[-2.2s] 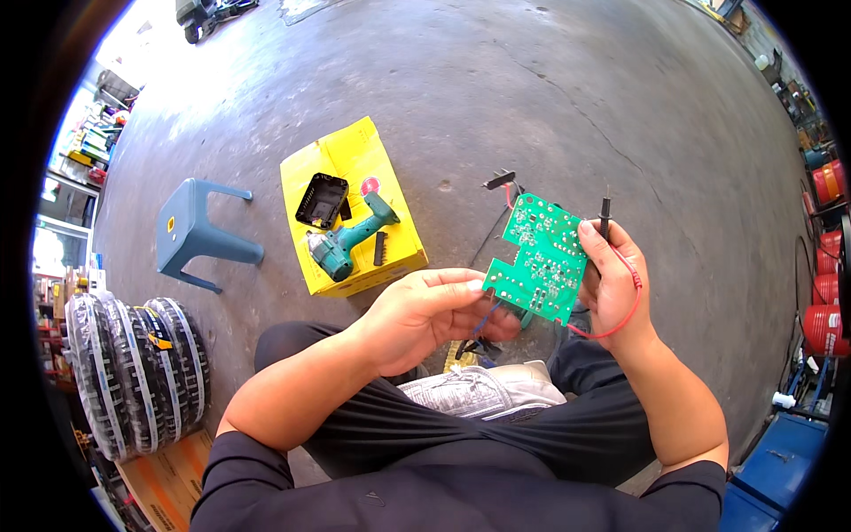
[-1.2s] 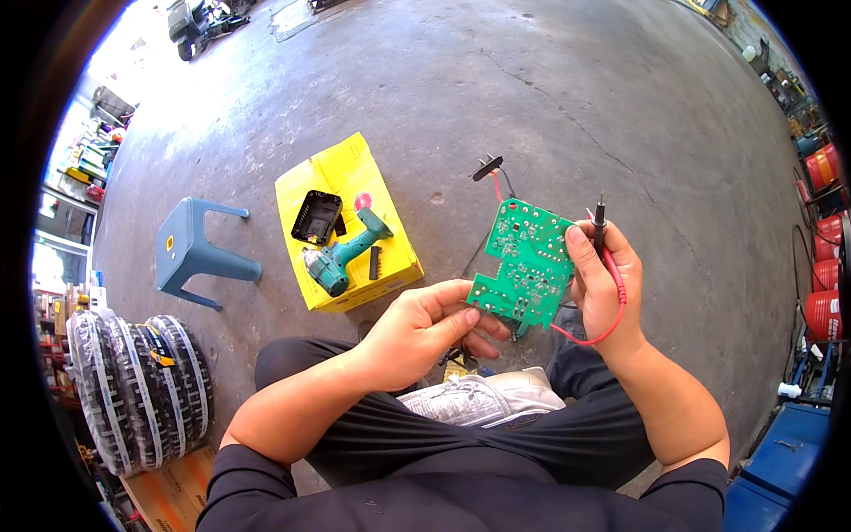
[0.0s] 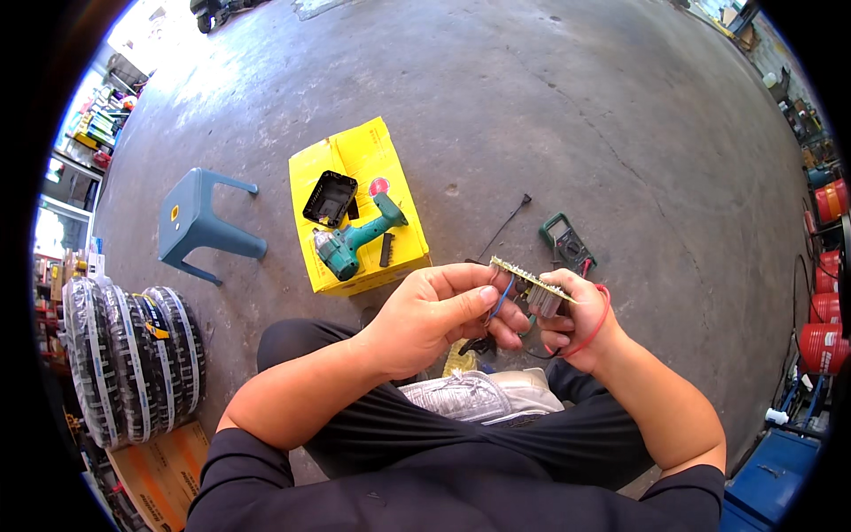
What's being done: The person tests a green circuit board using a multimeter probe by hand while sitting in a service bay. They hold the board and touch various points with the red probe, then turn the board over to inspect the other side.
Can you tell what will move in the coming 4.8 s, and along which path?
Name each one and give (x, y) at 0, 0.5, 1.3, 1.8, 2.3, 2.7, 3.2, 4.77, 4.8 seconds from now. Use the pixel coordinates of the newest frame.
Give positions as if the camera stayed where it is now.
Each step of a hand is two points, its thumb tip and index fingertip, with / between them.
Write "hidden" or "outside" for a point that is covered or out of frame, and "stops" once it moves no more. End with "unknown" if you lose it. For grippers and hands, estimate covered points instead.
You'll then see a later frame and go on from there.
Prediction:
green circuit board: (531, 283) (534, 282) (548, 272) (548, 274) (539, 282) (542, 284) (539, 283) stops
red multimeter probe: (601, 290) (606, 290) (630, 280) (631, 283) (625, 288) stops
left hand: (489, 290)/(514, 286) (493, 295)/(516, 292) (507, 318)/(512, 305) (512, 328)/(522, 297) (512, 330)/(517, 307) (515, 341)/(523, 313) (515, 342)/(522, 312) stops
right hand: (552, 273)/(541, 292) (553, 270)/(546, 290) (605, 249)/(599, 264) (605, 249)/(601, 267) (594, 257)/(589, 268) (601, 255)/(592, 265) (599, 255)/(589, 267) stops

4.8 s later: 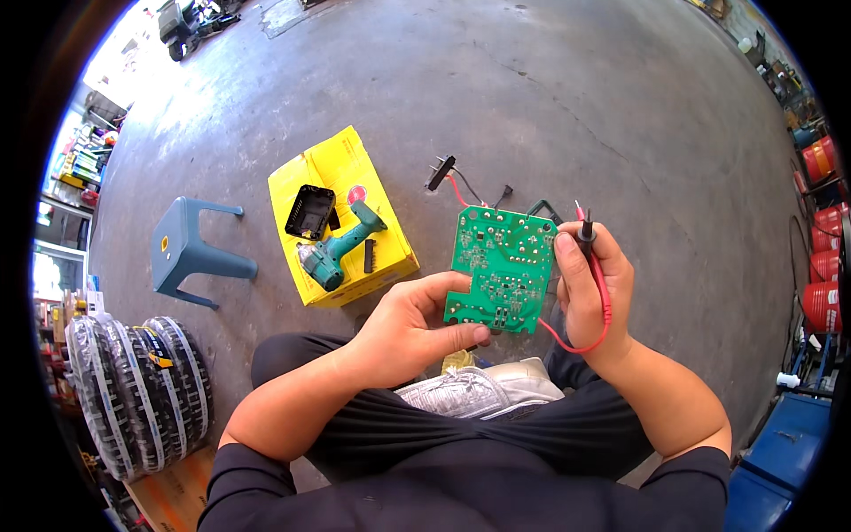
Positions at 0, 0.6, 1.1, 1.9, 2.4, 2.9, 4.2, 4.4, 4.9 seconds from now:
green circuit board: (501, 269) (457, 223) (452, 215) (486, 242) (474, 236) (455, 209) (469, 222) (460, 217) (451, 208)
red multimeter probe: (598, 271) (610, 259) (566, 268) (563, 265) (569, 257) (544, 294) (544, 280) (541, 279) (530, 330)
black multimeter probe: (586, 237) (603, 226) (547, 242) (541, 232) (551, 223) (523, 265) (529, 269) (526, 264) (495, 326)
left hand: (484, 334)/(492, 297) (456, 289)/(461, 250) (445, 266)/(459, 243) (451, 273)/(476, 270) (449, 273)/(471, 263) (437, 257)/(454, 247) (447, 267)/(464, 252) (449, 265)/(465, 246) (442, 263)/(463, 239)
right hand: (563, 240)/(557, 246) (580, 227)/(569, 229) (530, 249)/(522, 257) (523, 247)/(520, 258) (531, 230)/(530, 238) (486, 294)/(497, 282) (493, 286)/(514, 270) (494, 290)/(509, 273) (485, 307)/(482, 331)

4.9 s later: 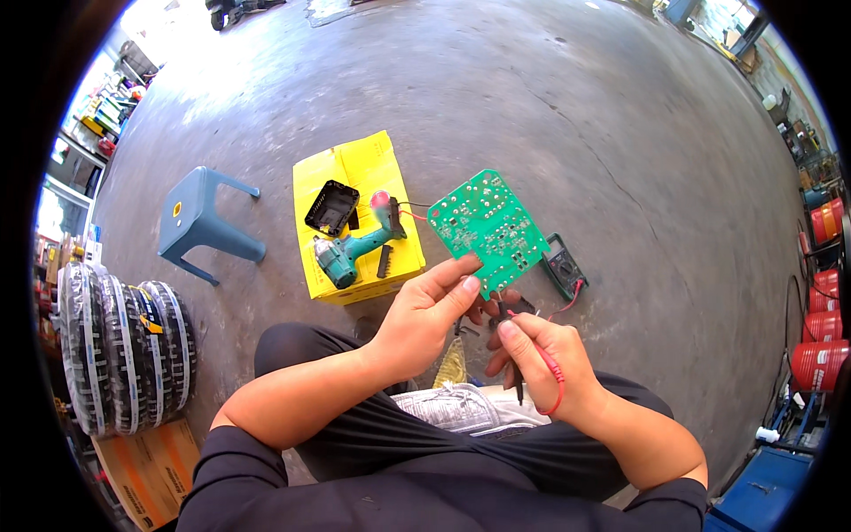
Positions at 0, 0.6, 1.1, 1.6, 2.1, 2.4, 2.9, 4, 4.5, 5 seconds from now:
green circuit board: (487, 231) (495, 235) (478, 253) (486, 247) (492, 240) (490, 242) (499, 238) (505, 241) (504, 232) (507, 241)
red multimeter probe: (543, 354) (535, 356) (567, 350) (555, 350) (546, 355) (541, 361) (550, 366) (546, 359) (541, 359) (540, 363)
black multimeter probe: (511, 346) (506, 336) (524, 343) (513, 341) (501, 326) (497, 331) (503, 335) (503, 323) (504, 324) (508, 328)
left hand: (471, 281)/(492, 261) (478, 290)/(499, 264) (465, 274)/(489, 269) (472, 284)/(496, 266) (486, 291)/(500, 277) (483, 298)/(498, 273) (482, 299)/(496, 274) (488, 308)/(488, 276) (483, 310)/(504, 263) (488, 322)/(510, 271)
right hand: (505, 328)/(497, 349) (500, 335)/(499, 364) (519, 310)/(506, 346) (507, 321)/(503, 362) (505, 326)/(499, 356) (503, 332)/(500, 357) (505, 333)/(493, 355) (504, 337)/(509, 361) (504, 340)/(510, 356) (501, 344)/(505, 352)

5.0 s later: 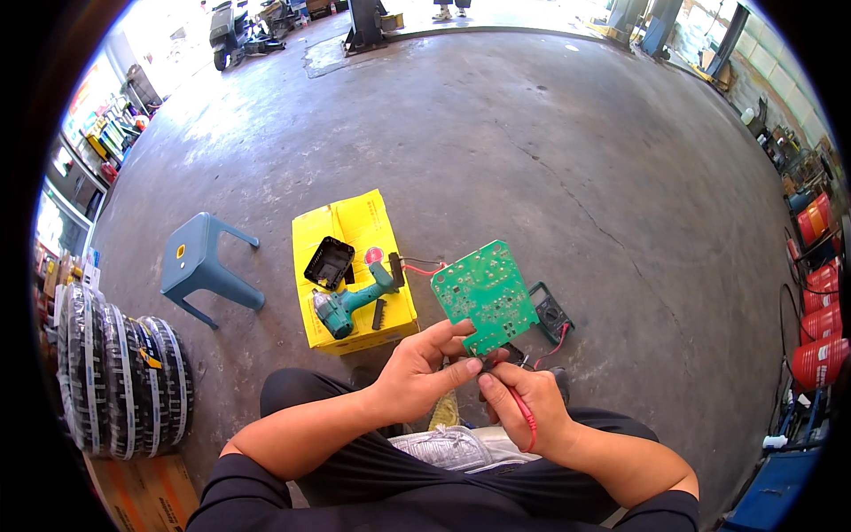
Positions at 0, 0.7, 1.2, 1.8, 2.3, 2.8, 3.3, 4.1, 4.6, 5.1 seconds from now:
green circuit board: (484, 295) (475, 294) (454, 275) (426, 266) (424, 267) (445, 276) (447, 281) (426, 266) stops
red multimeter probe: (519, 399) (516, 410) (562, 321) (552, 289) (506, 358) (524, 364) (583, 333) (535, 265) (524, 269) (524, 271)
black multimeter probe: (488, 370) (480, 372) (476, 377) (462, 357) (466, 345) (483, 350) (494, 360) (481, 327) (471, 321) (471, 324)
left hand: (469, 365)/(487, 321) (461, 359)/(471, 319) (442, 338)/(453, 301) (440, 326)/(444, 294) (445, 336)/(443, 289) (453, 348)/(456, 303) (457, 347)/(455, 309) (443, 319)/(439, 282) (443, 310)/(431, 284) (439, 315)/(431, 288)
right hand: (482, 383)/(487, 391) (481, 383)/(474, 390) (557, 331)/(543, 313) (561, 269)/(545, 293) (472, 365)/(474, 352) (491, 368)/(495, 351) (552, 305)/(538, 290) (533, 259)/(531, 263) (521, 266)/(522, 265) (521, 269)/(522, 269)

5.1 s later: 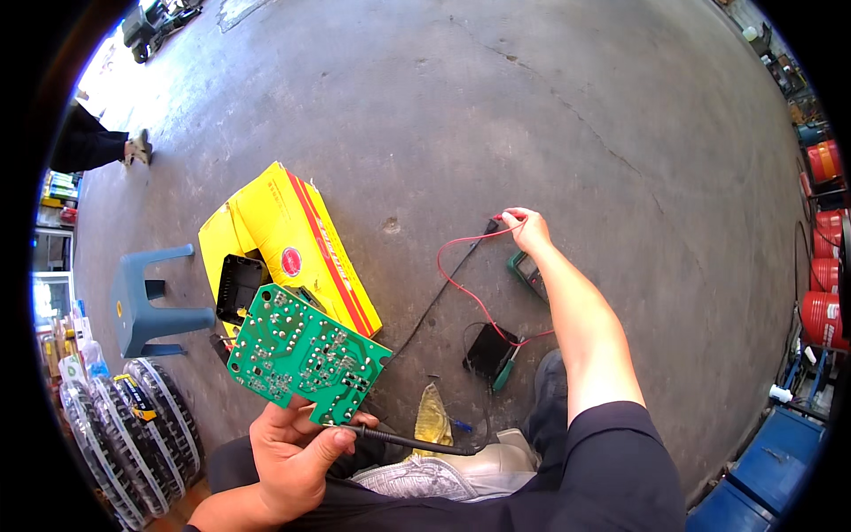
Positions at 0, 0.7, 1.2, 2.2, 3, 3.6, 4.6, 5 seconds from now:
green circuit board: (308, 354) (313, 353) (315, 353) (316, 354) (316, 354) (314, 354) (323, 332) (340, 335)
red multimeter probe: (509, 218) (512, 220) (514, 220) (514, 220) (513, 220) (513, 220) (470, 346) (472, 386)
black multimeter probe: (402, 440) (403, 438) (406, 437) (410, 441) (410, 440) (410, 440) (423, 408) (428, 406)
left hand: (347, 437)/(329, 385) (350, 434)/(329, 376) (353, 433)/(334, 381) (355, 434)/(335, 383) (355, 433)/(334, 380) (355, 433)/(330, 375) (370, 406)/(353, 357) (394, 415)/(374, 359)
right hand: (505, 216)/(506, 214) (507, 217)/(508, 216) (510, 219)/(510, 216) (511, 220)/(511, 217) (511, 221)/(511, 218) (510, 220)/(510, 217) (451, 383)/(452, 375) (452, 416)/(441, 401)

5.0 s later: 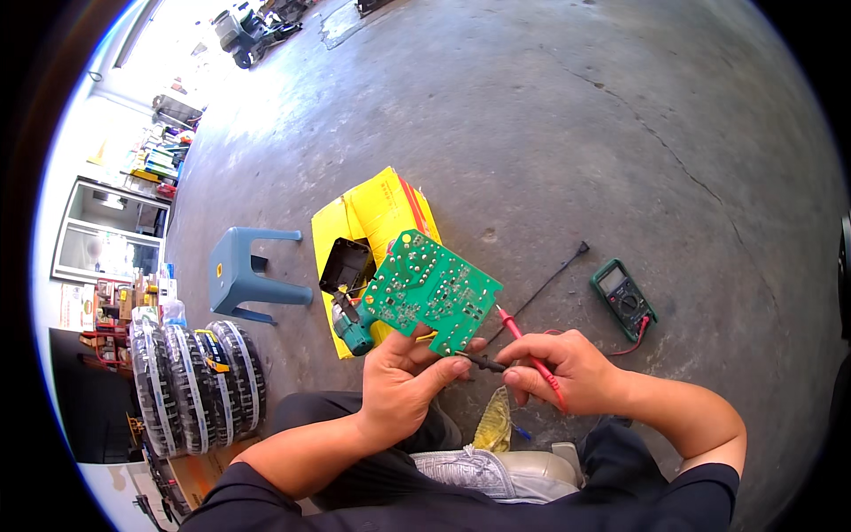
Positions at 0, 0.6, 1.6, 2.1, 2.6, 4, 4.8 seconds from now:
green circuit board: (431, 290) (445, 287) (421, 288) (413, 293) (400, 288) (407, 291) (408, 293)
red multimeter probe: (531, 355) (530, 355) (536, 337) (612, 244) (603, 247) stops
black multimeter probe: (489, 364) (487, 353) (494, 384) (492, 384) (478, 375) (489, 383) (489, 383)
left hand: (459, 364)/(454, 315) (433, 324)/(455, 309) (456, 352)/(451, 314) (454, 351)/(453, 317) (441, 344)/(437, 310) (448, 348)/(442, 320) (447, 348)/(442, 316)
right hand: (507, 377)/(502, 366) (500, 364)/(495, 363) (525, 349)/(513, 336) (611, 242)/(613, 241) stops

